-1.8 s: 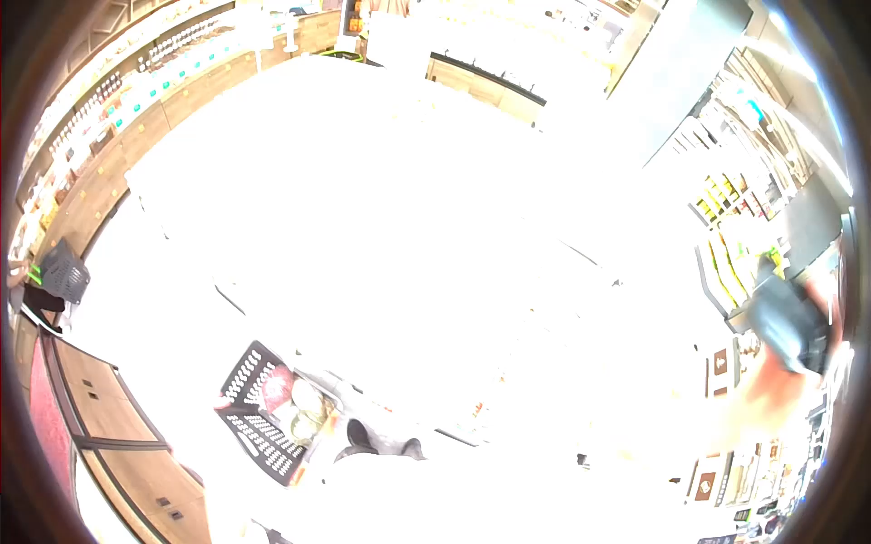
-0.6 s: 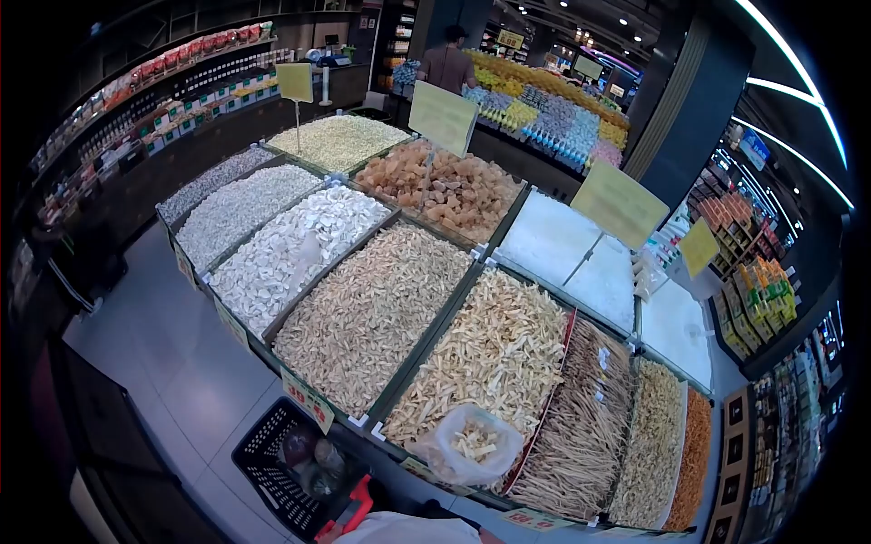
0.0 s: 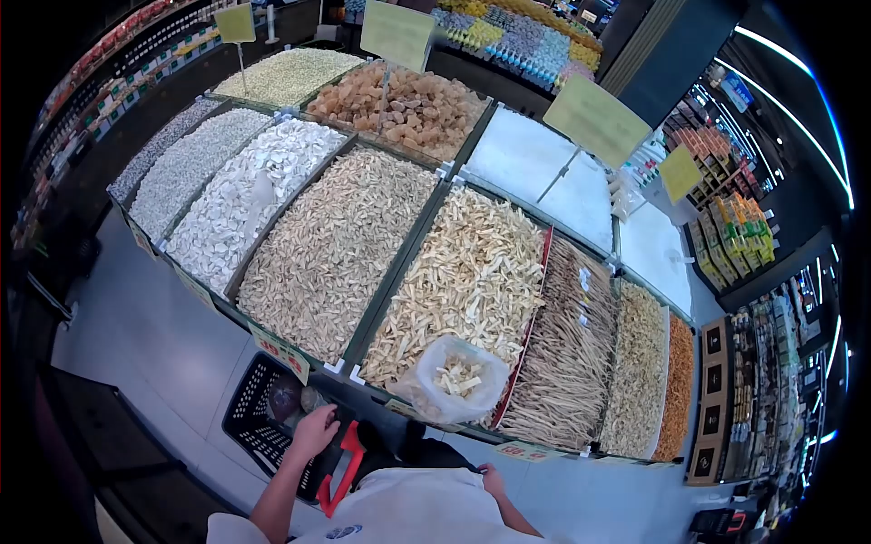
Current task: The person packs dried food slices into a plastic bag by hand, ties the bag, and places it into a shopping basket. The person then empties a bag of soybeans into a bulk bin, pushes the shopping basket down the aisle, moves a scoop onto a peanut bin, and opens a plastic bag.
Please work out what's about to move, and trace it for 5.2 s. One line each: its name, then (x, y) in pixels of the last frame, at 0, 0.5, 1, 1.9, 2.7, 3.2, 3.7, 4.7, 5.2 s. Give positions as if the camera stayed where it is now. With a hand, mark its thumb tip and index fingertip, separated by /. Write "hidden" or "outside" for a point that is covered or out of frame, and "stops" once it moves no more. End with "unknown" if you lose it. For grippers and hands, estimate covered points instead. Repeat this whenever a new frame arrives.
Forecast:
thin pale dried slice: hidden hidden hidden (443, 296) (501, 343) hidden hidden hidden hidden
left hand: (341, 425)/(335, 408) (437, 366)/(435, 356) (446, 351)/(442, 331) (444, 315)/(443, 286) (492, 354)/(511, 337) (482, 370)/(501, 364) (478, 313)/(486, 302) (493, 330)/(495, 324) (491, 333)/(490, 315)
right hand: (471, 473)/(477, 466) (469, 462)/(470, 456) (506, 358)/(507, 354) (510, 366)/(513, 351) (513, 368)/(516, 353) (512, 370)/(515, 355) (512, 378)/(515, 364) (512, 383)/(515, 369) (533, 367)/(531, 362)

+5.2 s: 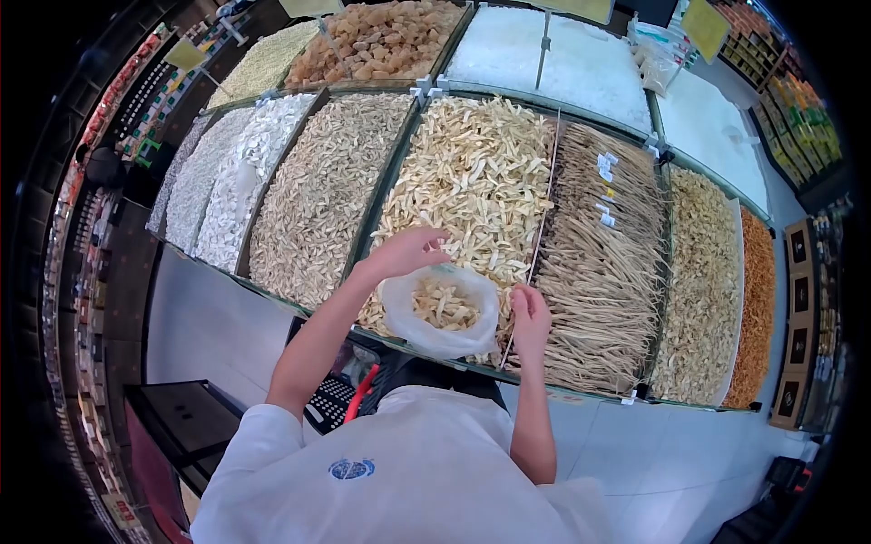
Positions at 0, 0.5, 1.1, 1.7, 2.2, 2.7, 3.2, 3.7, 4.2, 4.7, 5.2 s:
left hand: (443, 257)/(445, 234) (359, 309)/(355, 300) (375, 301)/(366, 288) stops
right hand: (513, 294)/(515, 287) (488, 259)/(497, 264) (477, 256)/(481, 252) (469, 257)/(474, 249) (465, 252)/(473, 243) (458, 250)/(469, 236) (460, 248)/(470, 236) (446, 243)/(449, 232) (453, 248)/(457, 237) (445, 244)/(451, 226) (447, 254)/(448, 248)

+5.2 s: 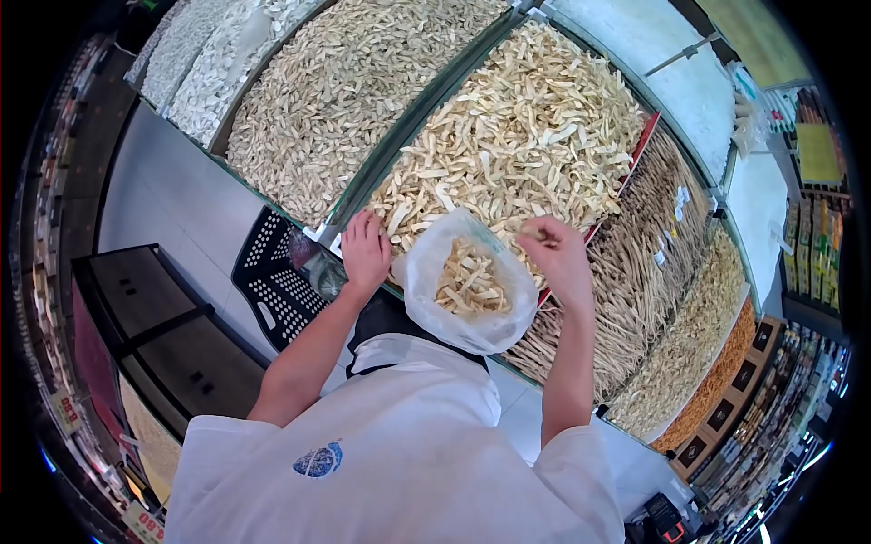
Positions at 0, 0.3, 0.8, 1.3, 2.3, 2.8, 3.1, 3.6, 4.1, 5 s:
pale dried slice: hidden hidden hidden hidden hidden (578, 168) (488, 284) hidden hidden hidden
right hand: (517, 242)/(518, 233) (530, 201)/(545, 184) (539, 167)/(552, 160) (546, 172)/(557, 164) (528, 141)/(543, 125) (559, 182)/(565, 180) (503, 274)/(504, 260) (568, 148)/(586, 135) (570, 176)/(586, 160) (526, 296)/(543, 270)

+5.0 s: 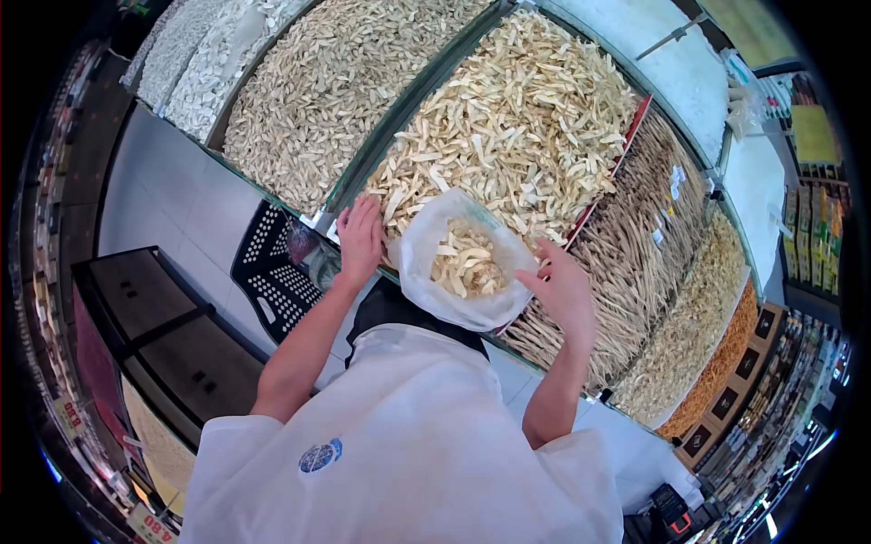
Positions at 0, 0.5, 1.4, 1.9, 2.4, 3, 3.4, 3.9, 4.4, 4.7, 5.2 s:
clear plastic bag of dried slices: (464, 262) (472, 279) (498, 281) (486, 271) (483, 270) (481, 280) (478, 290) (477, 292) (465, 300) (448, 294) (448, 294)
long cream dried slice: hidden hidden hidden hidden hidden hidden (447, 192) (447, 192) (447, 192) (448, 181) (445, 280)
left hand: (380, 225)/(377, 205) (438, 266)/(440, 241) (465, 309)/(437, 215) (423, 267)/(439, 248) (416, 254)/(429, 241) (430, 264)/(436, 264) (413, 283)/(418, 286) (409, 281)/(416, 283) (403, 306)/(410, 307) (375, 246)/(379, 246) (392, 201)/(389, 200)
right hand: (523, 271)/(539, 245) (536, 279)/(536, 276) (560, 311)/(569, 290) (519, 209)/(538, 185) (562, 210)/(568, 199) (483, 299)/(468, 275) (510, 212)/(526, 205) (543, 223)/(543, 213) (460, 193)/(469, 183) (460, 189)/(463, 183) (466, 300)/(467, 287)

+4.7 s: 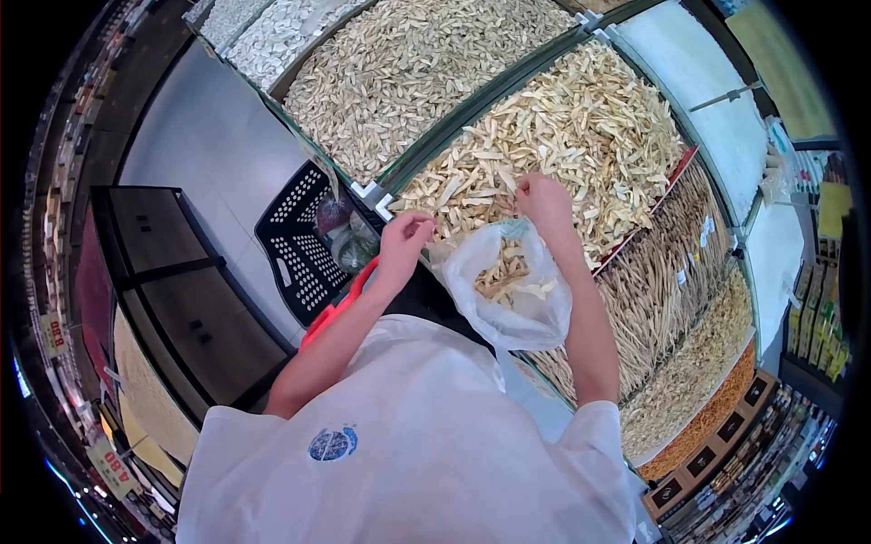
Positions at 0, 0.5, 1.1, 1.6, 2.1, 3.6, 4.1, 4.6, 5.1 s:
clear plastic bag of dried slices: (505, 283) (505, 283) (522, 287) (537, 301) (533, 303) (529, 291) (527, 260) (522, 278) (522, 282)
long cream dried slice: (509, 182) (503, 268) hidden hidden hidden hidden hidden hidden hidden
left hand: (432, 225)/(435, 226) (453, 187)/(450, 186) (495, 296)/(495, 297) (506, 288)/(500, 288) (513, 269)/(522, 235) (472, 260)/(489, 246) (473, 246)/(489, 238) (459, 260)/(473, 249) (462, 263)/(476, 253)
right hand: (518, 192)/(521, 188) (517, 291)/(521, 280) (568, 300)/(574, 293) (575, 318)/(578, 316) (588, 333)/(594, 320) (620, 249)/(628, 230) (507, 277)/(500, 256) (585, 271)/(599, 260) (578, 251)/(584, 248)

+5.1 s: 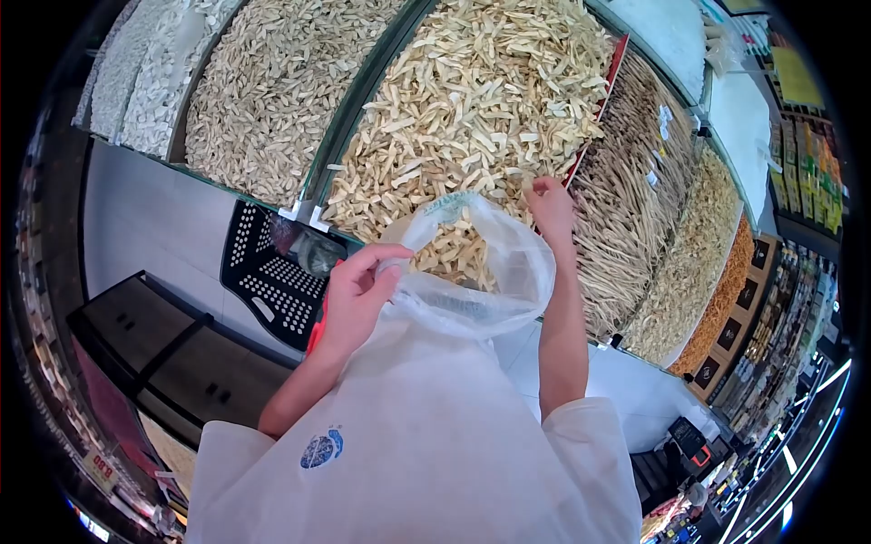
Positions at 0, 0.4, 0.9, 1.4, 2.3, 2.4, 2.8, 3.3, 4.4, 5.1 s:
clear plastic bag of dried slices: (470, 267) (462, 266) (443, 261) (441, 265) (442, 282) (442, 279) (441, 276) (441, 278) (436, 274) (428, 276)
left hand: (399, 269)/(409, 254) (392, 265)/(404, 250) (397, 263)/(410, 247) (374, 268)/(386, 254) (378, 301)/(388, 294) (379, 296)/(388, 291) (378, 286)/(388, 282) (379, 288)/(389, 283) (385, 285)/(396, 278) (371, 280)/(381, 275)
right hand: (531, 188)/(537, 183) (526, 188)/(536, 184) (477, 267)/(483, 237) (530, 147)/(535, 145) (468, 190)/(491, 172) (471, 187)/(492, 172) (487, 191)/(490, 183) (466, 184)/(477, 174) (472, 207)/(480, 180) (476, 152)/(486, 140)

